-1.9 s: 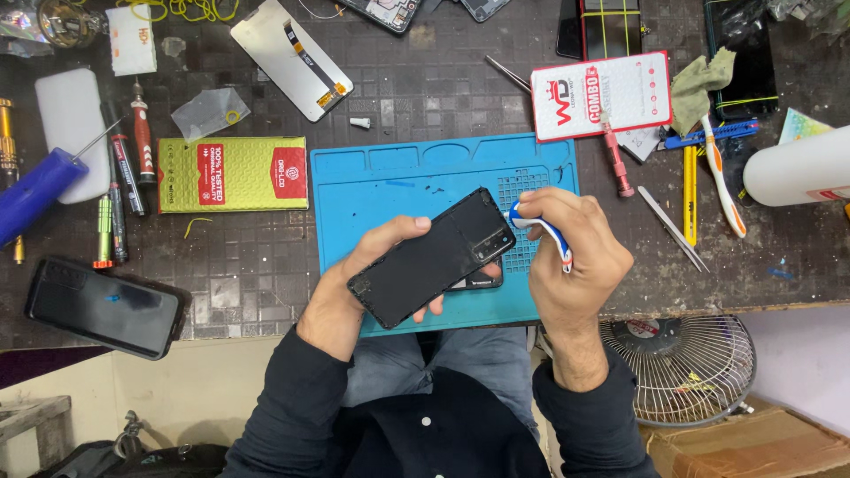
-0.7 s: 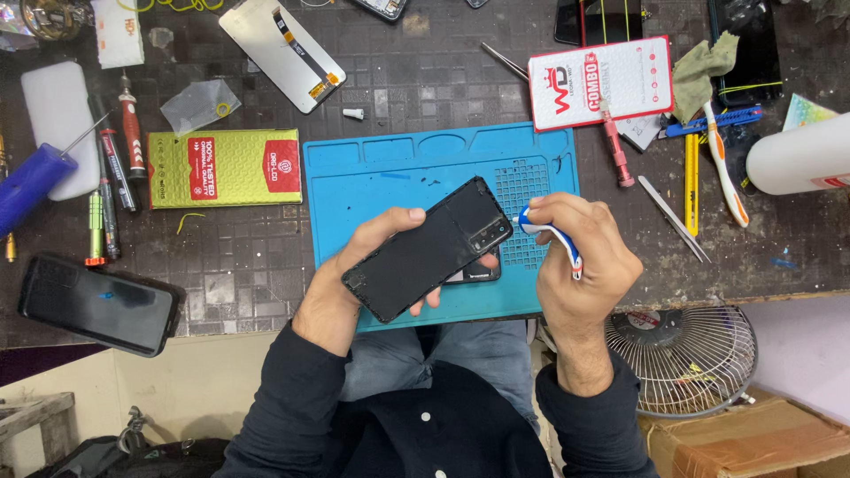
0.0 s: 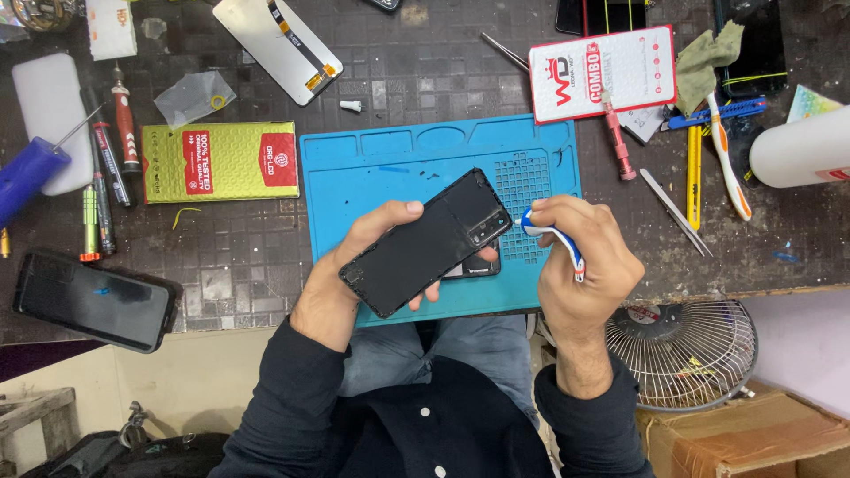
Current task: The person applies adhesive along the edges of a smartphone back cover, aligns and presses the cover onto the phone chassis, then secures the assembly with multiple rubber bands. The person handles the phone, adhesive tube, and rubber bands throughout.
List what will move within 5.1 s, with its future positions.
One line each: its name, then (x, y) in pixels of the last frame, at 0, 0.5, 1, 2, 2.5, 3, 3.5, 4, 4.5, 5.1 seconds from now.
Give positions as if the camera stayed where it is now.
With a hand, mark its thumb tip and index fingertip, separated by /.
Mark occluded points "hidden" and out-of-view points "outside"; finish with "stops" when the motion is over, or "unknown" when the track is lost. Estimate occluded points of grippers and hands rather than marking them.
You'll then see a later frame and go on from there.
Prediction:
black phone back cover: (426, 243) (428, 243) (428, 242) (430, 241) (414, 200) (421, 209) (422, 204) (416, 201) (416, 208) (431, 276)
white and blue adhesive tube: (560, 239) (553, 246) (534, 260) (493, 286) (525, 309) (476, 316) (473, 307) (485, 315) (499, 319) (795, 316)
left hand: (412, 205)/(475, 225) (414, 203)/(472, 230) (414, 200)/(465, 236) (417, 198)/(461, 244) (373, 182)/(448, 162) (384, 208)/(450, 162) (382, 207)/(449, 156) (375, 204)/(437, 149) (371, 208)/(436, 154) (399, 240)/(469, 234)
right hand: (561, 232)/(542, 210) (554, 236)/(533, 217) (531, 251)/(515, 232) (489, 277)/(469, 270) (511, 279)/(505, 283) (470, 288)/(453, 294) (470, 285)/(448, 282) (482, 292)/(464, 289) (495, 301)/(478, 301) (792, 309)/(801, 291)

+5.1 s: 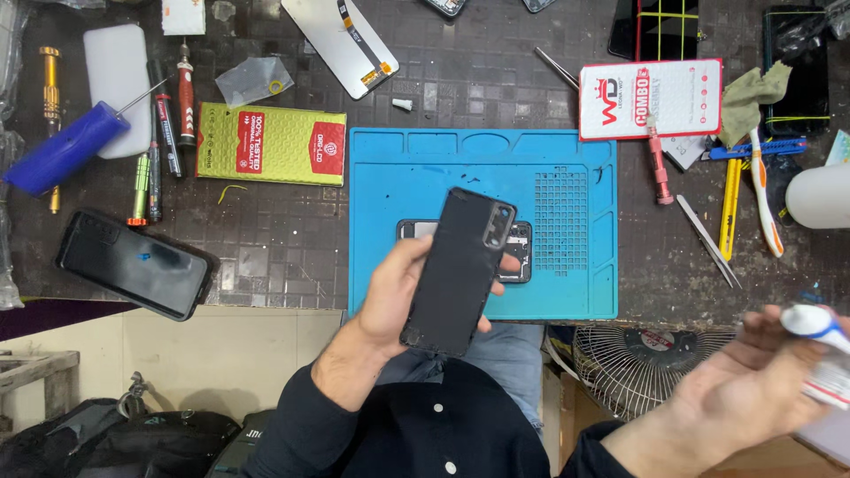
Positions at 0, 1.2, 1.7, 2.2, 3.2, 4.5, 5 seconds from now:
black phone back cover: (458, 272) (488, 298) (493, 289) (477, 278) (468, 250) stops
dark blue smartphone: (458, 250) (458, 250) (458, 250) (458, 250) (458, 250) (477, 242) (473, 241)
white and blue adhesive tube: (823, 348) (532, 291) (520, 312) (532, 354) (655, 186) stops
left hand: (430, 233)/(499, 235) (474, 249)/(521, 283) (477, 244)/(514, 265) (456, 234)/(518, 244) (485, 288)/(490, 205) (484, 286)/(489, 207) (482, 285)/(490, 230)
right hand: (819, 340)/(830, 323) (538, 285)/(519, 255) (515, 308)/(500, 279) (521, 325)/(514, 315) (524, 273)/(568, 219) (499, 295)/(518, 221) (499, 293)/(517, 221)

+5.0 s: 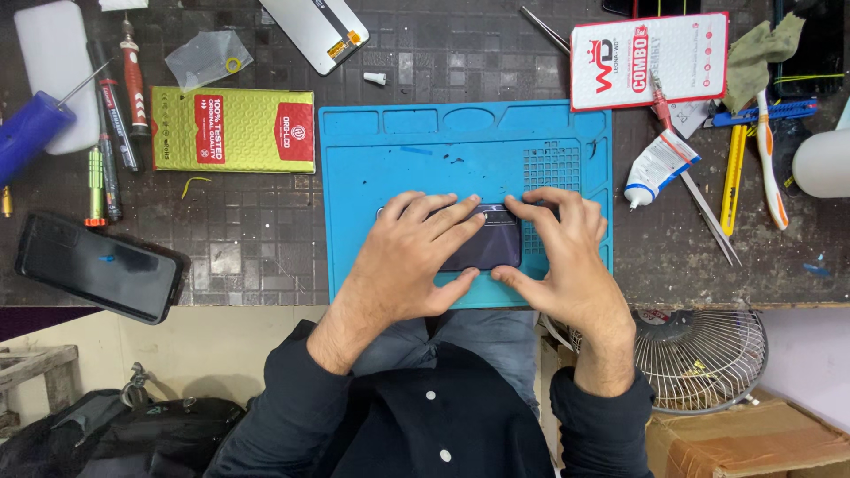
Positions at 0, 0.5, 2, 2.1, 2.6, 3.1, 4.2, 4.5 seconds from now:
black phone back cover: (454, 238) (457, 236) (517, 253) (512, 256) (512, 253) (528, 256) (461, 261) (463, 267)
dark blue smartphone: (454, 238) (457, 236) (519, 262) (511, 265) (502, 271) (522, 272) (452, 280) (454, 296)
left hand: (473, 273)/(480, 214) (472, 273)/(477, 217) (508, 264)/(511, 224) (506, 262)/(513, 230) (513, 268)/(519, 236) (519, 273)/(525, 238) (476, 226)/(457, 198) (486, 243)/(465, 214)
right hand: (492, 279)/(510, 203) (492, 281)/(509, 199) (529, 256)/(545, 238) (521, 258)/(538, 240) (515, 257)/(532, 245) (623, 284)/(641, 262) (490, 290)/(485, 277) (535, 247)/(556, 224)

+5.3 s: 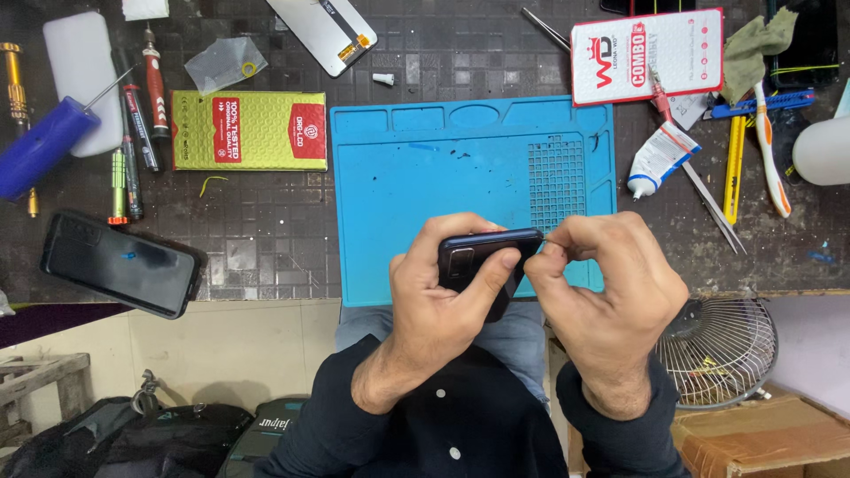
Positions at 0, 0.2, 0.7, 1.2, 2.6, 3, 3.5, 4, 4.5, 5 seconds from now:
black phone back cover: (485, 270) (460, 270) (461, 268) (467, 267) (469, 281) (468, 281) (475, 286) (449, 265) (440, 281) (450, 277)
dark blue smartphone: (485, 266) (460, 270) (461, 265) (467, 263) (469, 281) (468, 281) (475, 286) (449, 265) (445, 279) (455, 274)
left hand: (511, 255)/(491, 227) (477, 243)/(452, 218) (483, 249)/(459, 224) (494, 257)/(470, 229) (483, 245)/(463, 220) (481, 241)/(461, 219) (486, 244)/(474, 232) (425, 224)/(419, 217) (376, 258)/(404, 232) (426, 259)/(430, 205)
right hand: (547, 244)/(563, 241) (621, 232)/(630, 234) (543, 238)/(563, 216) (523, 241)/(539, 232) (528, 239)/(539, 213) (514, 239)/(522, 223) (506, 250)/(523, 253) (476, 305)/(494, 274) (503, 324)/(512, 307) (470, 314)/(495, 301)

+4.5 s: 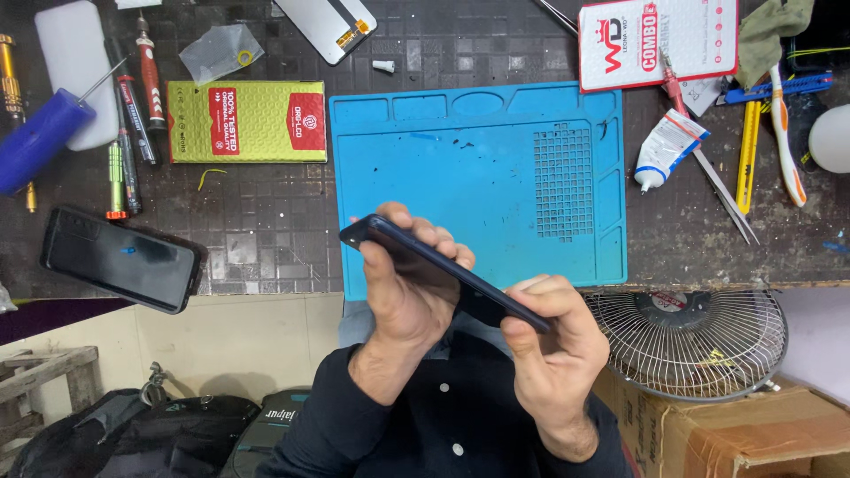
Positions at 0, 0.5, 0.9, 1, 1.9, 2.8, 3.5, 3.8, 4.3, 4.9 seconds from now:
dark blue smartphone: (446, 274) (457, 269) (444, 243) (445, 249) (554, 246) (507, 240) (506, 248) (494, 249) (502, 248) (465, 294)
clear WD-printed screen film: hidden hidden (443, 237) (443, 242) (547, 250) hidden hidden hidden (496, 259) (464, 305)
left hand: (375, 253)/(404, 225) (426, 254)/(431, 197) (436, 218)/(455, 163) (437, 215)/(465, 169) (488, 244)/(466, 208) (490, 245)/(488, 222) (489, 252)/(488, 233) (411, 221)/(470, 207) (516, 256)/(531, 217) (484, 248)/(521, 258)
right hand: (506, 320)/(515, 302) (472, 309)/(498, 296) (481, 305)/(464, 292) (479, 313)/(459, 301) (623, 274)/(625, 246) (520, 249)/(514, 220) (511, 262)/(519, 228) (504, 270)/(510, 233) (543, 207)/(532, 195) (457, 150)/(461, 149)

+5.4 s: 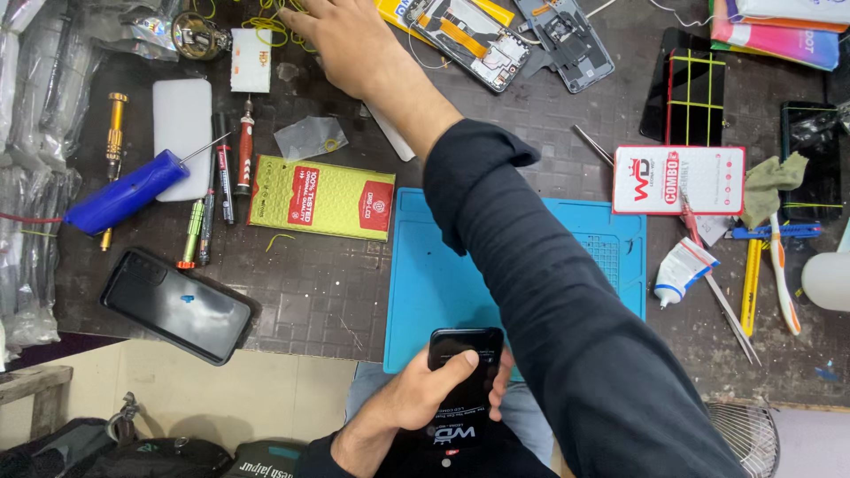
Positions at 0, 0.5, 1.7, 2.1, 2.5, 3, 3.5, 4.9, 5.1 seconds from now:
dark blue smartphone: (461, 394) (462, 385) (492, 308) (492, 310) (492, 314) (495, 313) (497, 314) (498, 323) (499, 322)
clear WD-printed screen film: (460, 402) (460, 391) (501, 315) (500, 316) (496, 321) (506, 315) (513, 276) (712, 193) (712, 193)
left hand: (477, 352)/(505, 362) (482, 351)/(507, 368) (495, 260)/(527, 266) (493, 261)/(524, 267) (496, 264)/(527, 270) (498, 267)/(529, 273) (480, 248)/(534, 277) (508, 285)/(541, 288) (508, 283)/(542, 286)
right hand: (323, 43)/(287, 9) (334, 53)/(317, 38) (525, 367)/(535, 345) (499, 394)/(507, 382) (502, 391)/(510, 384) (522, 331)/(529, 326) (531, 232)/(539, 230) (616, 247)/(621, 233) (564, 233)/(569, 218)

